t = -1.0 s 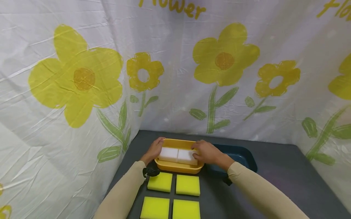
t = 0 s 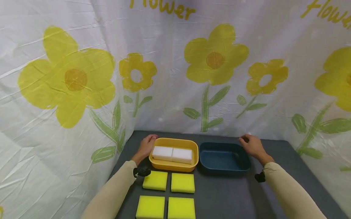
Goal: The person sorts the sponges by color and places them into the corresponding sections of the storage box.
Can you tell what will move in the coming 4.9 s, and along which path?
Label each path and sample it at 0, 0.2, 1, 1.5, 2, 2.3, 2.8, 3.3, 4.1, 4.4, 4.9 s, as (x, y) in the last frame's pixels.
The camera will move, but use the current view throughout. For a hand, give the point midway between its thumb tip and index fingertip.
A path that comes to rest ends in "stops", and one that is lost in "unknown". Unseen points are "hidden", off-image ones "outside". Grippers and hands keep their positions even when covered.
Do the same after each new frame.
yellow sponge: (183, 182) (183, 182) (183, 182) (183, 182) (184, 183) (184, 183) (184, 183) (189, 182) (210, 159) (218, 158) (227, 159)
left hand: (153, 136) (152, 135) (175, 163) (176, 181) (176, 185) (175, 186) (177, 186) (180, 184) (201, 160) (209, 158) (218, 159)
right hand: (235, 139) (236, 139) (234, 142) (234, 144) stops

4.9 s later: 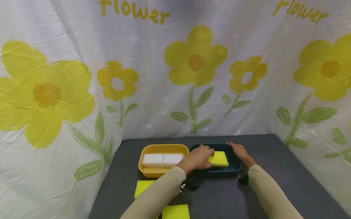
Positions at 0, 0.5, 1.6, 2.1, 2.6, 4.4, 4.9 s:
yellow sponge: (218, 159) (222, 161) (226, 162) stops
left hand: (209, 160) (213, 162) (219, 162) (219, 160) (217, 164) (174, 215) (176, 216)

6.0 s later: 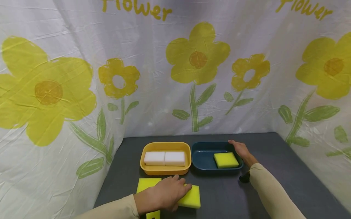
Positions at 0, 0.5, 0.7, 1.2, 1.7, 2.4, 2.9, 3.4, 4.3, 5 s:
yellow sponge: (189, 196) (200, 180) (205, 173) (214, 161) (218, 155) (226, 157) (230, 157) (229, 156) stops
left hand: (181, 197) (192, 181) (197, 174) (206, 162) (211, 156) (218, 157) (222, 157) (222, 156) (216, 160) (197, 173)

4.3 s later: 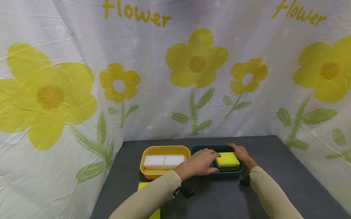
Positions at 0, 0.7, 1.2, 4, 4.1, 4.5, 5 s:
yellow sponge: (156, 215) (156, 215) (156, 215) hidden (160, 202) (176, 182) (192, 164)
left hand: (216, 163) (197, 176) (182, 184) unknown

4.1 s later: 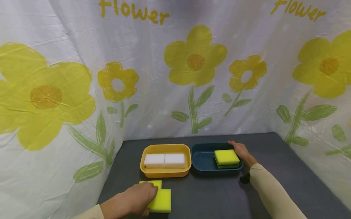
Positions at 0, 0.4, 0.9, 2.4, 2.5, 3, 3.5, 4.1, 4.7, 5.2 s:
yellow sponge: (160, 201) (175, 180) (191, 163) (207, 160) stops
left hand: (149, 202) (166, 180) (183, 163) (197, 161) (198, 162) (200, 163) (201, 161) (196, 162) (180, 165) (162, 171)

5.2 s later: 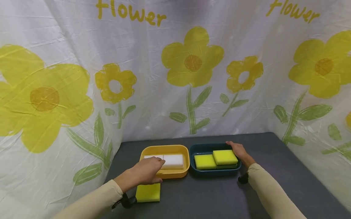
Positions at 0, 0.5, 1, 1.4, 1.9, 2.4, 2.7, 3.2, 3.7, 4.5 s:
yellow sponge: (148, 192) (148, 192) (148, 192) (148, 192) (147, 193) (159, 182) (174, 172) (195, 158) (205, 157) (208, 157)
left hand: (160, 172) (142, 177) (134, 189) (134, 194) (135, 195) (146, 184) (157, 172) (180, 159) (189, 160) (194, 162)

